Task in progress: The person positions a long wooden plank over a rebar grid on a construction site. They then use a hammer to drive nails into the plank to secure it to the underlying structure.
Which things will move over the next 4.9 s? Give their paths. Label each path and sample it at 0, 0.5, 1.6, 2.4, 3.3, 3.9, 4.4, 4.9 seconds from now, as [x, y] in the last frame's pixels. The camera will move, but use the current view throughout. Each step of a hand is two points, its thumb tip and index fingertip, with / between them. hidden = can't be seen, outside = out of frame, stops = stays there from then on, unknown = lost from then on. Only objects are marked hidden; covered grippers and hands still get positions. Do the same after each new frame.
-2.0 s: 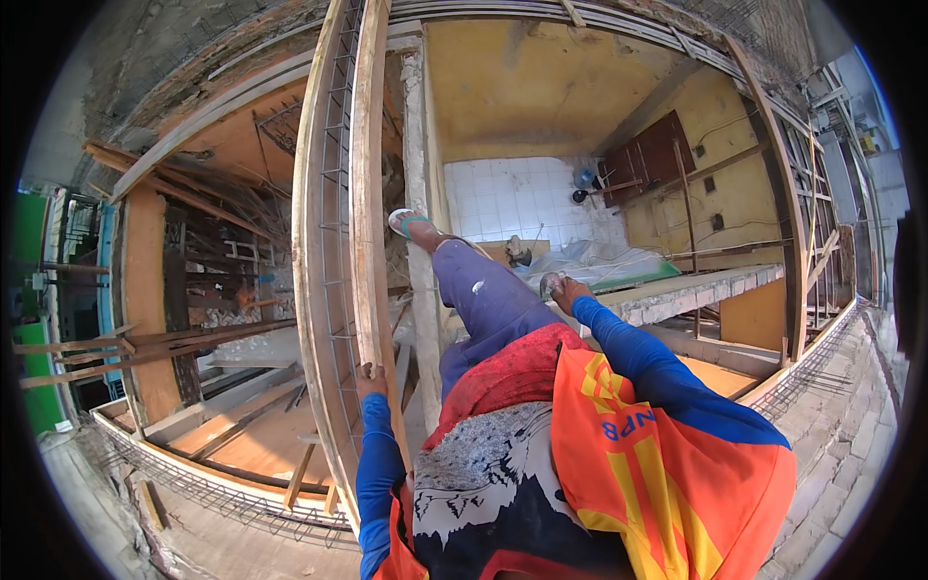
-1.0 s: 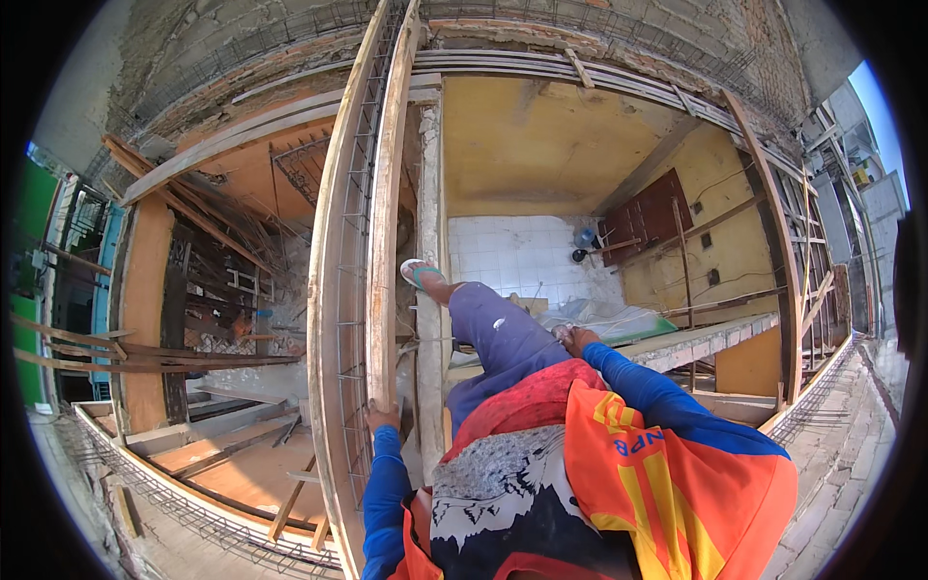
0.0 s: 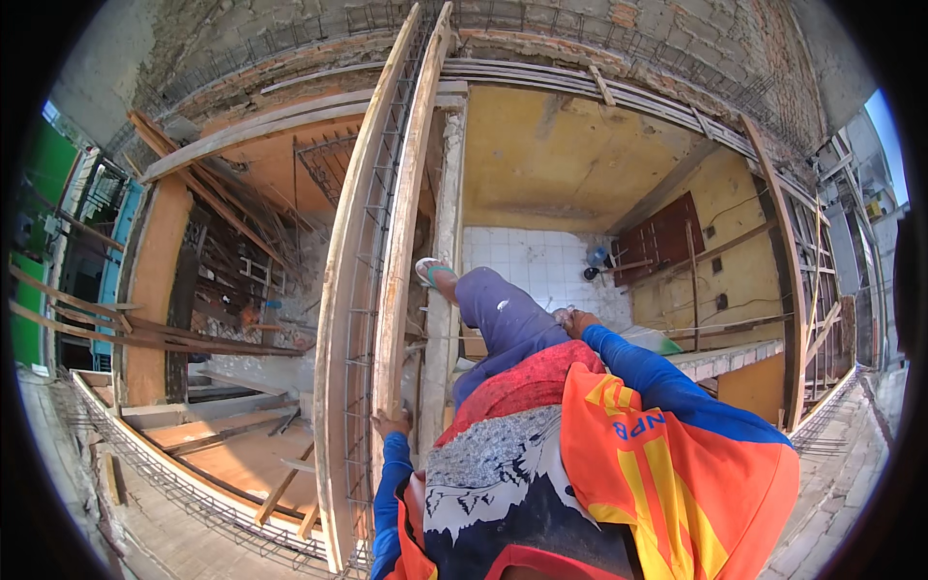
claw hammer with wooden handle: [563, 316] [560, 315] [562, 309] hidden hidden [566, 275] [469, 280] [442, 290]
left hand: [406, 410]/[376, 409] [408, 411]/[376, 407] [406, 410]/[382, 409] [433, 435]/[419, 441] [438, 437]/[431, 443] [397, 434]/[389, 438] [338, 335]/[319, 338] [335, 278]/[328, 293]
right hand: [562, 320]/[571, 313] [560, 318]/[570, 310] [558, 311]/[569, 307] [559, 297]/[563, 293] [557, 290]/[560, 286] [539, 254]/[543, 253] [446, 251]/[445, 254] [425, 260]/[422, 267]

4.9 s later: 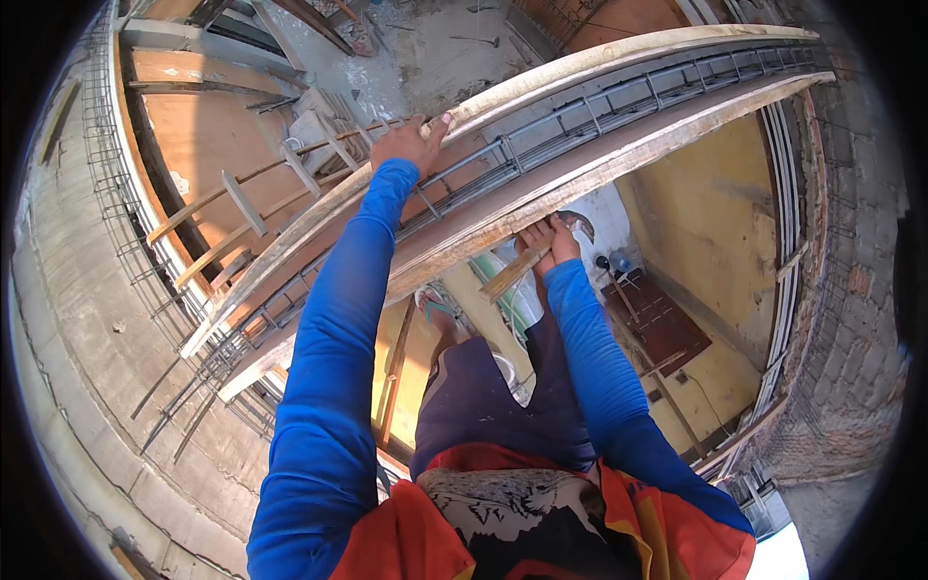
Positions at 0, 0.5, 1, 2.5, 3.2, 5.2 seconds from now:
claw hammer with wooden handle: [528, 261] [525, 263] [525, 261] [525, 381] [520, 405] [503, 164]
left hand: [448, 122]/[419, 117] [453, 127]/[422, 132] [451, 124]/[421, 129] [377, 258]/[329, 198] [373, 261]/[331, 198] [299, 240]/[274, 222]
right hand: [553, 216]/[541, 211] [556, 212]/[540, 204] [556, 212]/[543, 205] [541, 324]/[531, 324] [538, 345]/[529, 346] [517, 202]/[534, 195]

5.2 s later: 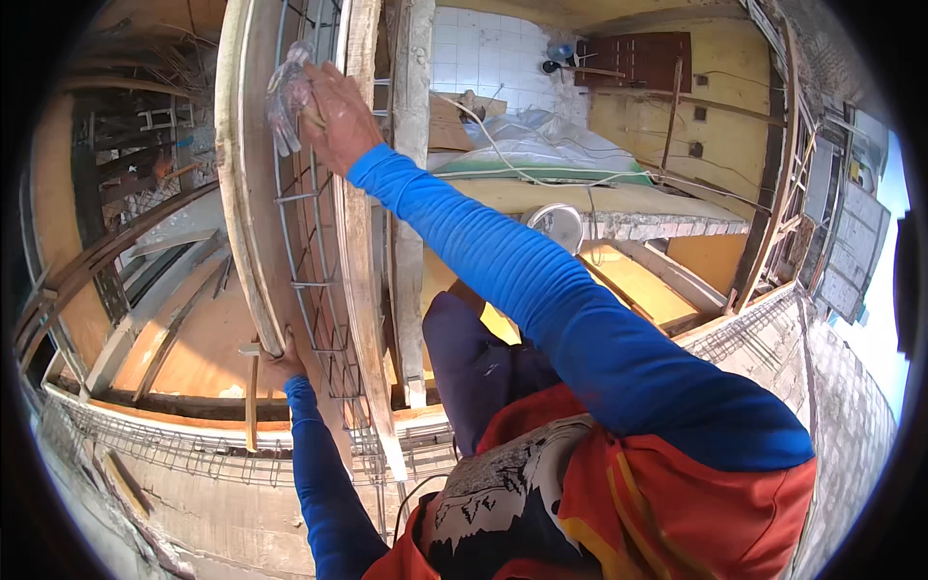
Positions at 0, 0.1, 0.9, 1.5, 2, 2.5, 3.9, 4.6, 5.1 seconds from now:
claw hammer with wooden handle: [294, 101] [305, 118] [555, 205] [556, 261] [554, 267] [514, 246] [540, 234] stops
bundle of grey tie wire: [592, 212] [592, 212] [592, 212] [592, 212] [592, 212] [592, 212] [639, 241] [629, 262] [636, 266]
left hand: [296, 319]/[272, 330] [293, 324]/[271, 339] [352, 290]/[336, 295] [441, 203]/[437, 206] [399, 219]/[389, 221] [342, 228]/[326, 233] [321, 228]/[296, 233] [324, 228]/[286, 227] [321, 223]/[278, 230]
right hand: [330, 103]/[336, 83] [317, 133]/[316, 114] [553, 217]/[559, 210] [554, 264]/[560, 261] [547, 272]/[553, 270] [511, 232]/[520, 238] [639, 254]/[641, 250] [634, 281]/[635, 273] [643, 285]/[644, 278]

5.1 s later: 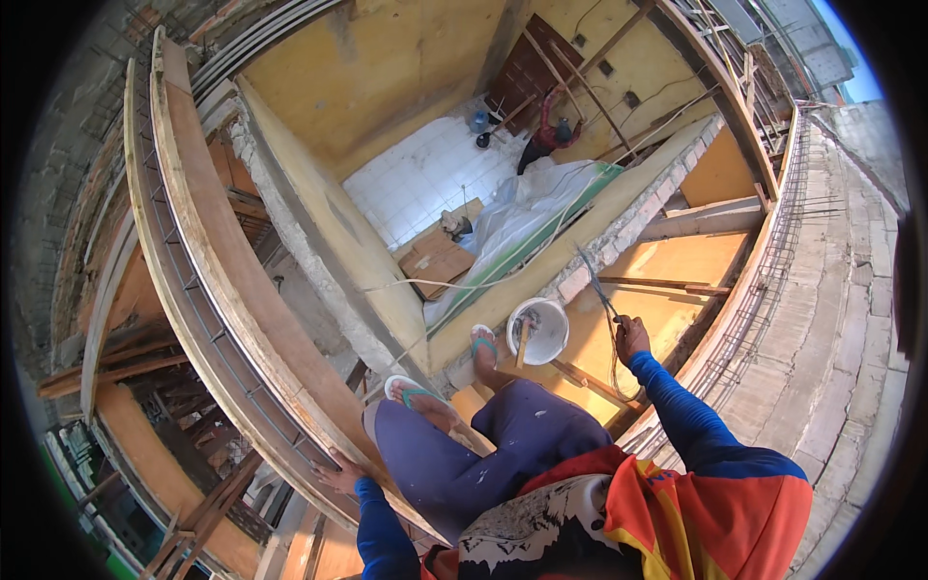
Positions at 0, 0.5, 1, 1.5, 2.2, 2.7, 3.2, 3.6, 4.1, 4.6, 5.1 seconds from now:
bundle of grey tie wire: [609, 310] [595, 322] [542, 311] [444, 346] [411, 358] [439, 366] [437, 365] [429, 354] [419, 347] stops
left hand: [332, 450]/[313, 463] [332, 448]/[313, 462] [330, 406]/[318, 401] [456, 359]/[460, 346] [389, 364]/[392, 355] [421, 360]/[429, 348] [431, 360]/[431, 346] [449, 360]/[443, 356] [445, 355]/[444, 344] [441, 358]/[438, 339] [439, 351]/[437, 328]
right hand: [621, 327]/[618, 319] [605, 336]/[604, 327] [566, 341]/[570, 324] [511, 394]/[507, 369] [525, 410]/[520, 390] [536, 413]/[528, 393] [538, 403]/[534, 386] [549, 394]/[547, 378] [532, 396]/[526, 376] [526, 400]/[523, 374] [528, 409]/[520, 380]

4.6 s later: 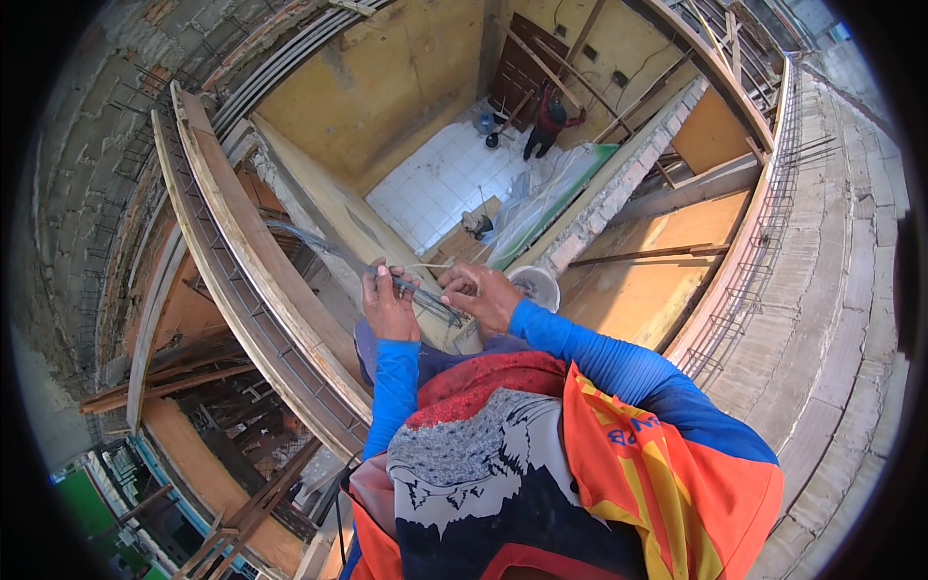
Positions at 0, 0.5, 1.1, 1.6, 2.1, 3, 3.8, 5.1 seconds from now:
bundle of grey tie wire: [377, 273] [376, 267] [366, 261] [373, 267] [350, 252] [360, 264] [356, 268] [399, 282]
left hand: [381, 268]/[383, 261] [380, 265]/[383, 255] [370, 261]/[377, 250] [361, 260]/[371, 247] [348, 254]/[361, 241] [380, 260]/[369, 244] [379, 266]/[367, 249] [398, 279]/[399, 264]
right hand: [446, 300]/[446, 284] [446, 306]/[442, 287] [445, 292]/[441, 288] [434, 297]/[437, 302] [435, 296]/[435, 286] [432, 282]/[428, 270] [429, 281]/[425, 267] [420, 288]/[429, 303]

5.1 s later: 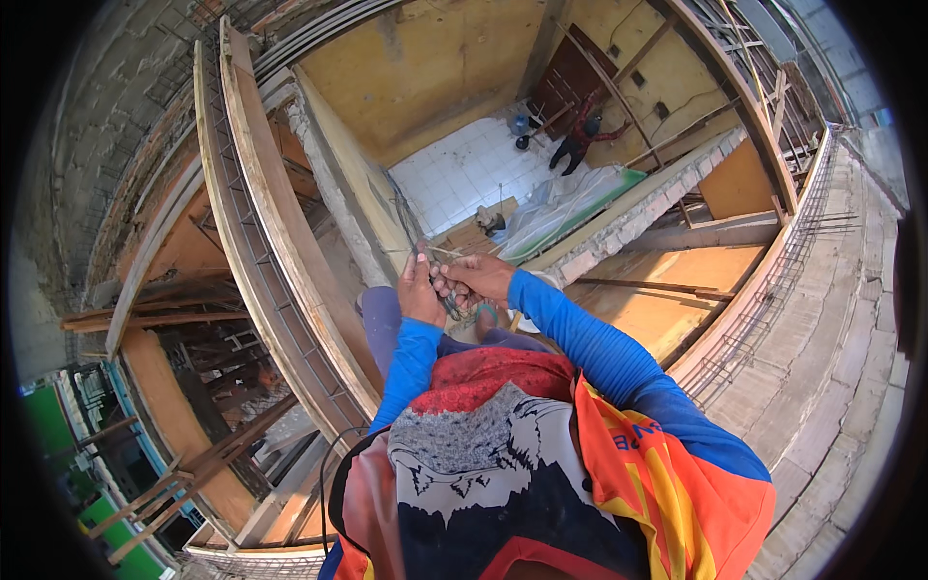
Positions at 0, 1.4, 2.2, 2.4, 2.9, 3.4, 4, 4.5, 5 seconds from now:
bundle of grey tie wire: [423, 258] [382, 247] [344, 209] [348, 235] [337, 265] [330, 258] [299, 246] [321, 230] [293, 263]
left hand: [423, 255]/[425, 240] [363, 235]/[377, 237] [326, 202]/[345, 201] [322, 219]/[343, 215] [312, 245]/[324, 250] [295, 246]/[315, 238] [275, 239]/[298, 235] [285, 223]/[309, 221] [237, 276]/[249, 266]
right hand: [444, 268]/[449, 285] [431, 297]/[424, 298] [448, 296]/[440, 306] [446, 290]/[435, 296] [427, 311]/[421, 312] [426, 299]/[417, 306] [430, 299]/[423, 317] [463, 262]/[450, 282] [567, 264]/[552, 285]

